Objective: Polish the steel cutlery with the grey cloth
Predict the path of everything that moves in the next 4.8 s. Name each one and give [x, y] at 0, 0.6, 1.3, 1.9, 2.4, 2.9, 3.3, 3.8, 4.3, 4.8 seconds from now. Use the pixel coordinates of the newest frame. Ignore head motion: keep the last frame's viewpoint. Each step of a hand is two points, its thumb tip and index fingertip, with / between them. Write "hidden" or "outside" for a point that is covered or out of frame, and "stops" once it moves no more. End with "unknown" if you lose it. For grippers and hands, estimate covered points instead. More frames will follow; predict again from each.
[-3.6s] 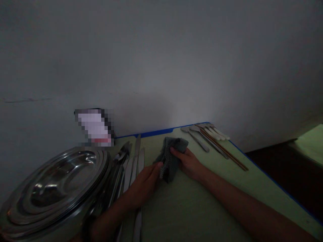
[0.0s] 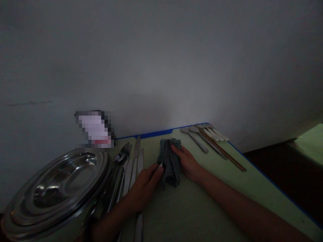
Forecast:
grey cloth: [170, 162] [168, 160] [167, 162] [167, 163] [169, 161] [170, 160] [170, 158] [171, 159] [170, 159] [172, 155]
left hand: [163, 167]/[166, 177] [161, 166]/[162, 176] [158, 176]/[159, 176] [162, 172]/[165, 173] [165, 173]/[166, 180] [165, 173]/[164, 184] [166, 173]/[165, 187] [168, 175]/[167, 189] [165, 171]/[165, 186] [164, 174]/[163, 187]
right hand: [171, 145]/[169, 145] [170, 145]/[165, 144] [168, 147]/[164, 148] [167, 147]/[164, 147] [168, 148]/[165, 147] [174, 142]/[168, 144] [175, 141]/[169, 144] [174, 142]/[169, 145] [173, 143]/[169, 145] [178, 140]/[174, 140]

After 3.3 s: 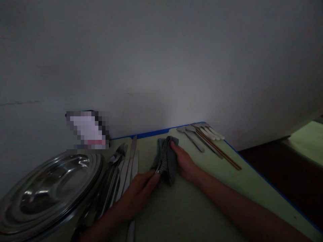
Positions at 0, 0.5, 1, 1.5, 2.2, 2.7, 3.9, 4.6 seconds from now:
grey cloth: [166, 159] [166, 160] [166, 160] [168, 155] [164, 167] [163, 169] [163, 159] [163, 160]
steel spoon: [159, 169] [160, 170] [158, 167] [157, 170] [164, 149] [162, 148] [158, 172] [156, 175]
left hand: [161, 175]/[161, 189] [163, 177]/[162, 191] [160, 173]/[160, 188] [159, 176]/[158, 189] [161, 174]/[163, 186] [160, 173]/[162, 186] [163, 179]/[161, 190] [162, 177]/[156, 196]
right hand: [170, 141]/[164, 145] [170, 142]/[164, 145] [169, 143]/[165, 146] [174, 140]/[170, 140] [159, 162]/[159, 153] [158, 166]/[157, 154] [167, 148]/[167, 145] [167, 148]/[167, 145]

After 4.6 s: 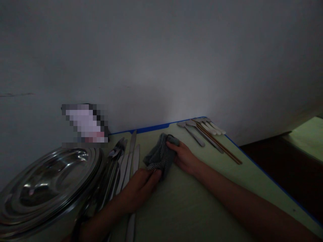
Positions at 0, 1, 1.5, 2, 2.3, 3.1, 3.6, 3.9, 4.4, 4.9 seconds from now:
grey cloth: [162, 154] [164, 158] [163, 160] [164, 159] [163, 159] [165, 159] [165, 160] [165, 159] [166, 163] [165, 160]
left hand: [161, 171]/[155, 189] [165, 186]/[162, 187] [156, 170]/[160, 185] [165, 176]/[162, 186] [163, 172]/[160, 187] [163, 175]/[160, 189] [163, 175]/[159, 191] [162, 176]/[157, 192] [162, 175]/[157, 192] [159, 174]/[155, 193]
right hand: [166, 142]/[166, 139] [166, 149]/[167, 143] [165, 149]/[167, 142] [164, 149]/[167, 143] [164, 150]/[166, 143] [166, 143]/[166, 143] [165, 146]/[166, 139] [168, 141]/[165, 144] [163, 146]/[163, 146] [169, 139]/[166, 148]

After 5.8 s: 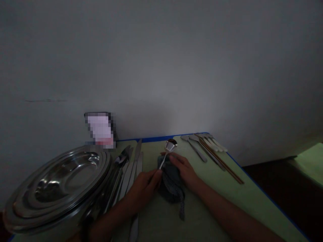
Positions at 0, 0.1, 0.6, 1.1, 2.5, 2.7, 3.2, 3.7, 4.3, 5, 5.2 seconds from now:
grey cloth: [171, 182] [172, 182] [175, 178] [175, 184] [176, 187] [176, 187] [176, 187] [167, 188] [166, 189] [168, 170] [169, 165]
steel spoon: [163, 163] [163, 165] [178, 158] [186, 150] [182, 146] [182, 147] [180, 148] stops
steel spoon: [115, 169] [115, 169] [115, 169] [115, 169] [115, 169] [115, 169] [115, 169] hidden hidden [151, 177] [153, 183]
left hand: [162, 171]/[158, 187] [163, 171]/[158, 188] [168, 190]/[174, 183] [165, 187]/[167, 183] [166, 189]/[175, 183] [166, 189]/[175, 183] [157, 178]/[162, 166] [141, 171]/[141, 160] [137, 167]/[145, 161] [157, 165]/[159, 166] [163, 166]/[166, 171]
right hand: [171, 156]/[163, 155] [171, 156]/[164, 155] [176, 150]/[173, 153] [182, 142]/[179, 144] [184, 154]/[180, 150] [184, 154]/[180, 151] [177, 154]/[172, 151] [168, 171]/[163, 164] [168, 170]/[163, 162] [175, 149]/[177, 150] [177, 148]/[178, 149]

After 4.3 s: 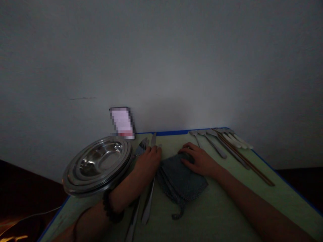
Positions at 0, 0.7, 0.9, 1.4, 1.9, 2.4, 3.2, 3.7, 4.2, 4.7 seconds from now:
grey cloth: [181, 179] [183, 162] [184, 157] [184, 155] [189, 153] [183, 149] [182, 153] [189, 146] [187, 151] [184, 151]
steel spoon: hidden [166, 165] [169, 171] [167, 169] [170, 165] [175, 163] [178, 162] [179, 162] [179, 157] [178, 162]
left hand: [154, 156]/[160, 151] [172, 154]/[174, 155] [178, 156]/[181, 161] [173, 156]/[173, 159] [174, 156]/[177, 163] [178, 164]/[180, 170] [180, 164]/[180, 176] [181, 167]/[183, 177] [180, 164]/[183, 172] [182, 167]/[184, 174]
right hand: [183, 161]/[178, 154] [191, 141]/[192, 143] [192, 140]/[193, 142] [196, 138]/[198, 140] [200, 136]/[202, 138] [184, 149]/[187, 139] [184, 147]/[185, 159] [200, 138]/[190, 140] [197, 143]/[190, 144] [189, 141]/[185, 146]

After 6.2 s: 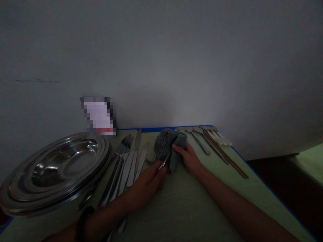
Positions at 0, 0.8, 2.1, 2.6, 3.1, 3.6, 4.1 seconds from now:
grey cloth: [169, 149] [171, 151] [172, 151] [173, 154] [171, 142] [170, 139] [172, 143]
steel spoon: [164, 162] [163, 166] [162, 168] [163, 169] [162, 157] [163, 162] [163, 164]
right hand: [174, 145]/[172, 141] [174, 143]/[170, 143] [175, 142]/[170, 141] [175, 142]/[171, 146] [179, 142]/[177, 138] [176, 144]/[174, 140] [176, 141]/[172, 138]

